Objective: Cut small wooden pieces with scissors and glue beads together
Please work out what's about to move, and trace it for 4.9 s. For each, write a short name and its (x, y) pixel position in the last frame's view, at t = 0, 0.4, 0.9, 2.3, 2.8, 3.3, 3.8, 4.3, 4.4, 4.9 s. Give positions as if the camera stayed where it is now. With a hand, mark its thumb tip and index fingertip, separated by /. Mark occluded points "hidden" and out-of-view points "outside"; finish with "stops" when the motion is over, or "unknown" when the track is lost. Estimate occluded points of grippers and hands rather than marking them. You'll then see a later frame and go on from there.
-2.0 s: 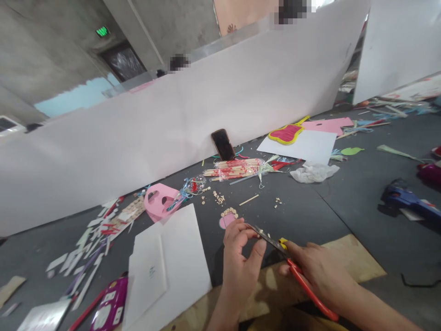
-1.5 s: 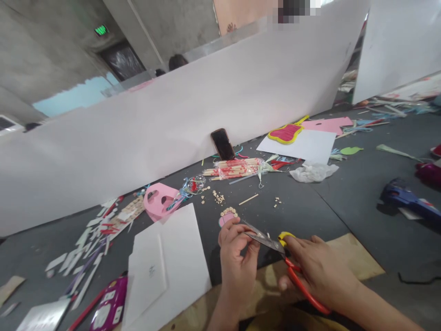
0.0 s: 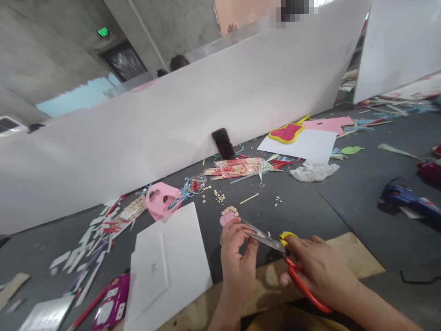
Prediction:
scissors with red and yellow handles: (287, 255) (315, 223) (321, 218) (324, 215) stops
short wooden stick piece: (252, 235) (246, 226) (256, 229) hidden (228, 254) (238, 222) (238, 229) (239, 229) (237, 229) (243, 233)
left hand: (253, 234)/(257, 239) (242, 228)/(244, 230) (251, 229)/(253, 231) (291, 288)/(292, 289) (222, 253)/(226, 255) (236, 224)/(236, 223) (235, 229)/(237, 229) (234, 230)/(235, 231) (232, 229)/(234, 230) (238, 232)/(240, 233)
right hand: (282, 262)/(286, 253) (310, 228)/(320, 228) (321, 214)/(326, 219) (325, 215)/(304, 232) unknown

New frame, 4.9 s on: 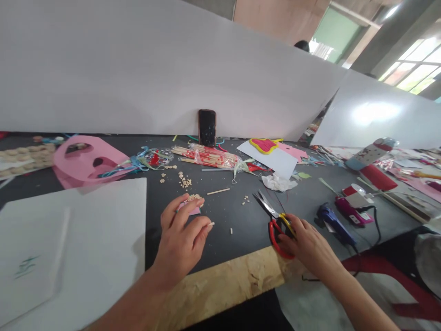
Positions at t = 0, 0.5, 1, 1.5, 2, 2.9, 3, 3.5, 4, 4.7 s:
scissors with red and yellow handles: (279, 222) (334, 205) (259, 202) (235, 210) (229, 220) (231, 223) stops
short wooden stick piece: (212, 223) (212, 223) (206, 210) (207, 202) (212, 205) (212, 208) (212, 208) (212, 210) stops
left hand: (206, 222)/(208, 224) (206, 222)/(208, 223) (200, 211)/(201, 210) (207, 198)/(207, 194) (214, 205)/(213, 200) (214, 210)/(213, 205) (213, 210)/(213, 209) (212, 210)/(214, 214) (213, 212)/(215, 215) (213, 212)/(212, 211)
right hand: (282, 234)/(283, 218) (338, 212)/(327, 192) (246, 226)/(253, 188) (232, 229)/(233, 199) (228, 235)/(226, 205) (232, 227)/(227, 208) (230, 228)/(226, 208) (230, 242)/(226, 209) (229, 238)/(227, 208) (229, 233)/(226, 210)

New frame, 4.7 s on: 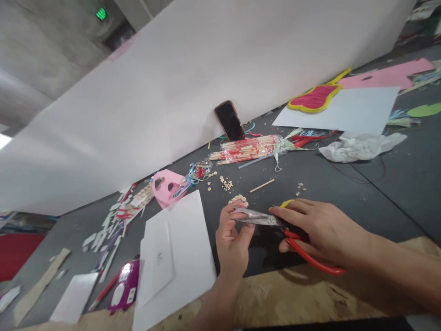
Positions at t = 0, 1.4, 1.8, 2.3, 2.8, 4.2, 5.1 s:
short wooden stick piece: (251, 219) (253, 217) (253, 218) (253, 221) (254, 223) (243, 214) (243, 212)
right hand: (281, 239)/(271, 211) (281, 236)/(274, 209) (281, 236)/(274, 212) (280, 242)/(272, 211) (282, 239)/(274, 212) (284, 236)/(288, 212) (285, 236)/(298, 216)

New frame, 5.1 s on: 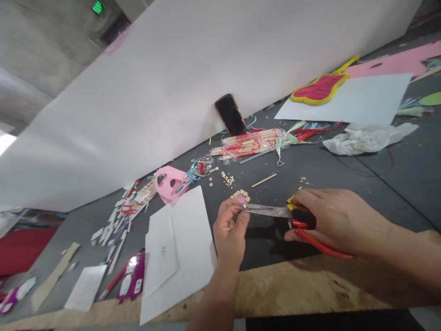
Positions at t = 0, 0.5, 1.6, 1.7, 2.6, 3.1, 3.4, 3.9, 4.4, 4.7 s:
short wooden stick piece: (245, 207) (244, 209) (251, 216) (251, 217) (253, 217) (253, 219) (252, 217) (253, 216) (252, 212) (252, 211)
left hand: (245, 209)/(248, 208) (245, 212)/(247, 215) (251, 217)/(255, 217) (252, 219)/(256, 216) (254, 218)/(252, 217) (253, 218)/(256, 219) (253, 217)/(255, 221) (252, 217)/(256, 217) (250, 215)/(253, 215) (253, 215)/(252, 213)
right hand: (287, 230)/(301, 210) (286, 231)/(294, 206) (282, 236)/(293, 212) (283, 239)/(292, 210) (283, 242)/(291, 211) (284, 235)/(297, 215) (284, 236)/(295, 213) (284, 243)/(292, 213) (283, 234)/(298, 216) (282, 234)/(296, 213)

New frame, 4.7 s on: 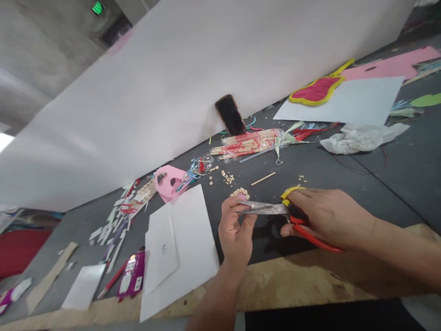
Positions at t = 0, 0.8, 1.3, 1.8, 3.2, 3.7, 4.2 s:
scissors with red and yellow handles: (289, 213) (322, 243) (317, 240) (317, 242) (315, 236) (320, 238) (317, 252)
short wooden stick piece: (252, 208) (272, 228) (269, 228) (271, 228) (269, 219) (275, 226) (274, 226)
left hand: (254, 211)/(253, 209) (275, 228)/(279, 234) (270, 226)/(275, 231) (274, 227)/(279, 234) (270, 222)/(274, 225) (275, 227)/(281, 231) (273, 228)/(273, 228)
right hand: (281, 229)/(294, 210) (317, 246)/(325, 243) (309, 245)/(315, 240) (308, 244)/(324, 248) (303, 238)/(321, 241) (319, 246)/(324, 241) (299, 259)/(322, 251)

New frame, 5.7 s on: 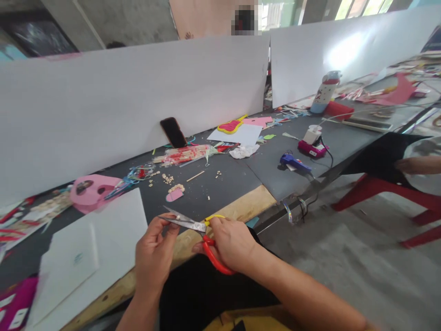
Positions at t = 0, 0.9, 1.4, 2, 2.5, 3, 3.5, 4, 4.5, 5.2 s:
scissors with red and yellow handles: (207, 234) (214, 221) (222, 211) (221, 189) (220, 184) (202, 188) (195, 193) stops
short wooden stick piece: hidden (179, 220) (170, 210) (180, 207) (180, 205) (164, 203) (169, 218) (172, 220) (185, 220) (193, 230)
right hand: (194, 248)/(212, 233) (206, 237)/(216, 224) (218, 214)/(221, 210) (222, 192)/(227, 188) (220, 189)/(225, 186) (204, 193)/(205, 185) (196, 197)/(202, 192) (197, 198)/(201, 191) (235, 168)/(232, 165) (270, 175)/(265, 175)

